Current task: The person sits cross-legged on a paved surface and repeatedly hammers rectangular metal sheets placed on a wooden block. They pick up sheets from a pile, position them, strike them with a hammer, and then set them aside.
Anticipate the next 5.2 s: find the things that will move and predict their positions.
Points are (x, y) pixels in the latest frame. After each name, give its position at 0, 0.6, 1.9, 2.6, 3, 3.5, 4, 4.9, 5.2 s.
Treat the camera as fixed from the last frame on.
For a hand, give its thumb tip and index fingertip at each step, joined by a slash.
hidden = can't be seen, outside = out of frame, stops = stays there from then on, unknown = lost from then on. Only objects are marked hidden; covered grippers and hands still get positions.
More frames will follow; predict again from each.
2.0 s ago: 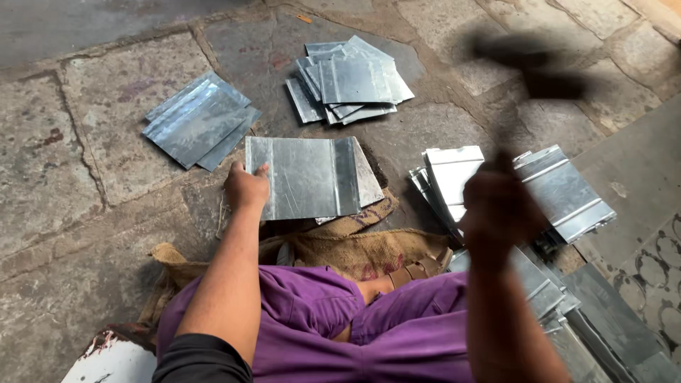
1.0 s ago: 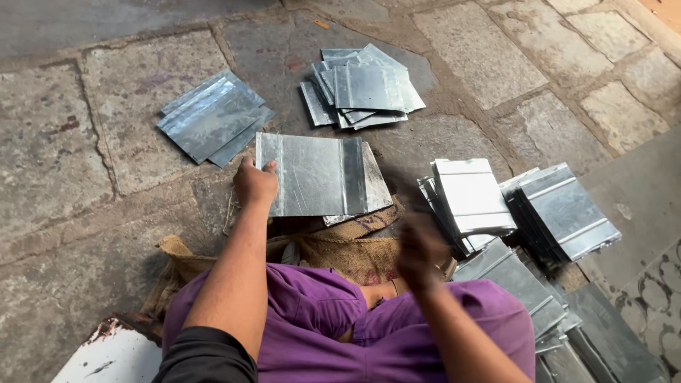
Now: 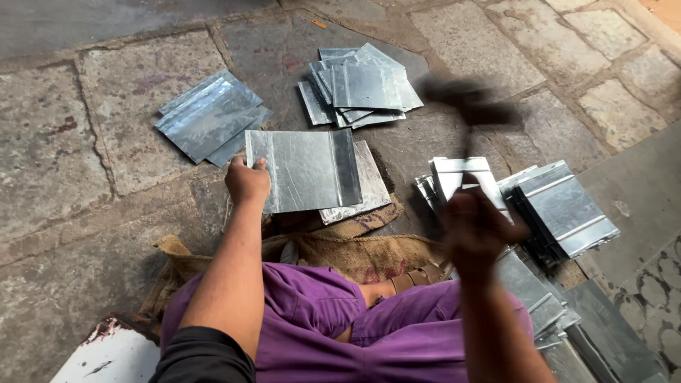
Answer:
rectangular metal sheet: (303, 170) (298, 170) (298, 172) (314, 176) (300, 185) (302, 177) stops
dark hammer: (468, 144) (408, 161) (363, 218) (444, 196) (419, 204) (407, 199) (380, 211) (583, 243) (371, 219)
left hand: (262, 163)/(250, 165) (256, 161)/(246, 164) (254, 164)/(243, 167) (261, 183)/(259, 162) (269, 185)/(242, 193) (286, 174)/(245, 175) stops
right hand: (453, 206)/(458, 191) (414, 205)/(415, 191) (376, 244)/(379, 235) (437, 206)/(429, 213) (414, 215)/(411, 218) (407, 221)/(413, 202) (376, 228)/(378, 220) (506, 242)/(495, 226) (391, 226)/(389, 217)

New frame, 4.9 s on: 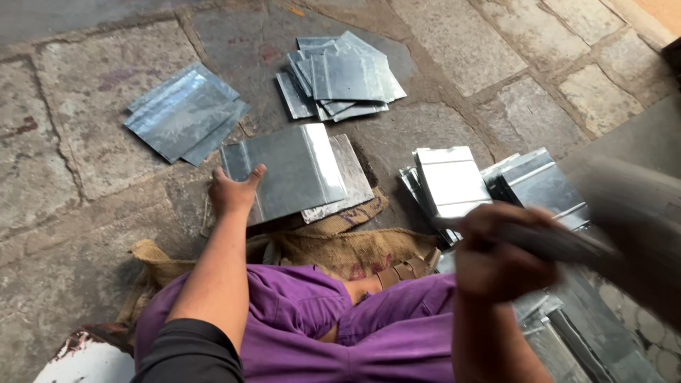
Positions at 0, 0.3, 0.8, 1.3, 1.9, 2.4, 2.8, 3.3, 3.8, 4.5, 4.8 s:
rectangular metal sheet: (284, 173) (282, 174) (285, 177) (288, 181) (289, 184) (289, 184) (293, 183) (292, 186) stops
dark hammer: (564, 243) (353, 217) (407, 207) (584, 263) (587, 234) (509, 164) (360, 201) (390, 201) (569, 222) (388, 190) (439, 139)
left hand: (265, 170)/(221, 172) (266, 170)/(222, 175) (265, 170)/(223, 176) (269, 173)/(227, 180) (268, 175)/(229, 183) (267, 175)/(228, 181) (269, 177)/(226, 180) (270, 179)/(231, 186) stops
right hand: (488, 242)/(477, 225) (373, 223)/(371, 214) (387, 220)/(384, 213) (464, 228)/(465, 208) (489, 228)/(489, 206) (520, 220)/(482, 191) (375, 216)/(379, 206) (382, 219)/(382, 210) (468, 208)/(469, 193) (381, 209)/(384, 201) (422, 183)/(423, 177)

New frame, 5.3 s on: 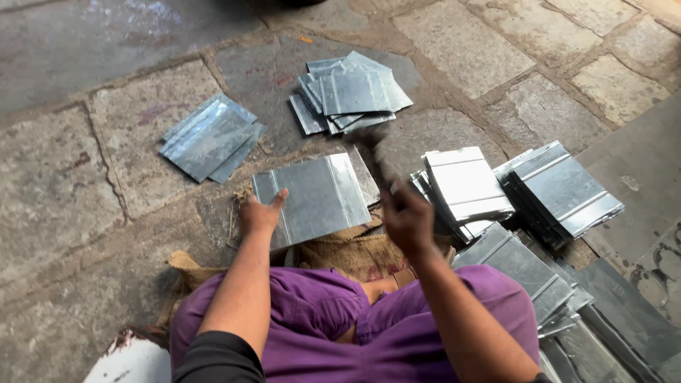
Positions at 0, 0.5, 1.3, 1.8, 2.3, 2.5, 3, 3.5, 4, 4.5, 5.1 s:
rectangular metal sheet: (312, 199) (309, 197) (313, 205) (309, 205) (311, 209) (313, 206) (313, 211) (311, 207) (310, 216) (307, 216) (304, 213)
dark hammer: (381, 170) (363, 190) (427, 132) (377, 159) (375, 174) (450, 122) (395, 143) (371, 151) (362, 171) (360, 167) (360, 160)
left hand: (288, 189)/(253, 195) (287, 192)/(248, 187) (288, 196)/(245, 190) (285, 196)/(242, 191) (286, 196)/(240, 190) (287, 198)/(241, 192) (288, 200)/(241, 193) (287, 199)/(241, 189) (286, 202)/(241, 189) (284, 203)/(238, 190) (280, 198)/(240, 192)
right hand: (385, 196)/(386, 188) (371, 207)/(372, 199) (416, 175)/(418, 160) (383, 190)/(388, 173) (382, 200)/(384, 192) (424, 170)/(424, 158) (395, 183)/(398, 168) (380, 185)/(386, 168) (369, 192)/(373, 177) (365, 187)/(369, 179) (367, 184)/(370, 173)

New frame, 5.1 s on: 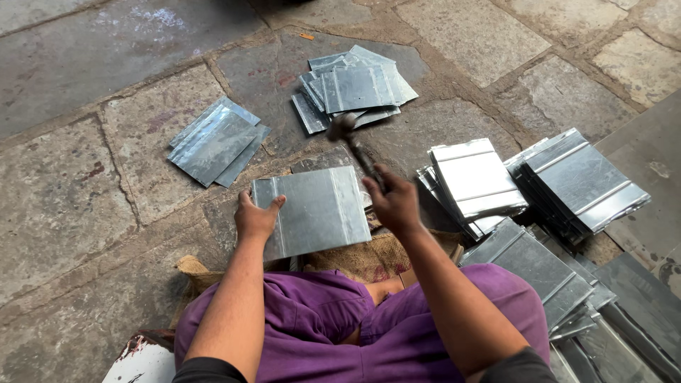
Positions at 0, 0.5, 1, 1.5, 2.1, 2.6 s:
rectangular metal sheet: (310, 212) (306, 197) (309, 195) (312, 198) stops
dark hammer: (362, 157) (351, 186) (361, 185) (372, 187) (374, 153) (378, 147)
left hand: (284, 198)/(246, 193) (280, 188)/(245, 191) (282, 186)/(247, 190) (282, 184)/(248, 187) (282, 187)/(252, 191) (280, 190)/(247, 193)
right hand: (369, 182)/(372, 170) (363, 202)/(367, 193) (372, 207)/(373, 203) (382, 210)/(382, 203) (377, 182)/(377, 177) (386, 176)/(383, 172)

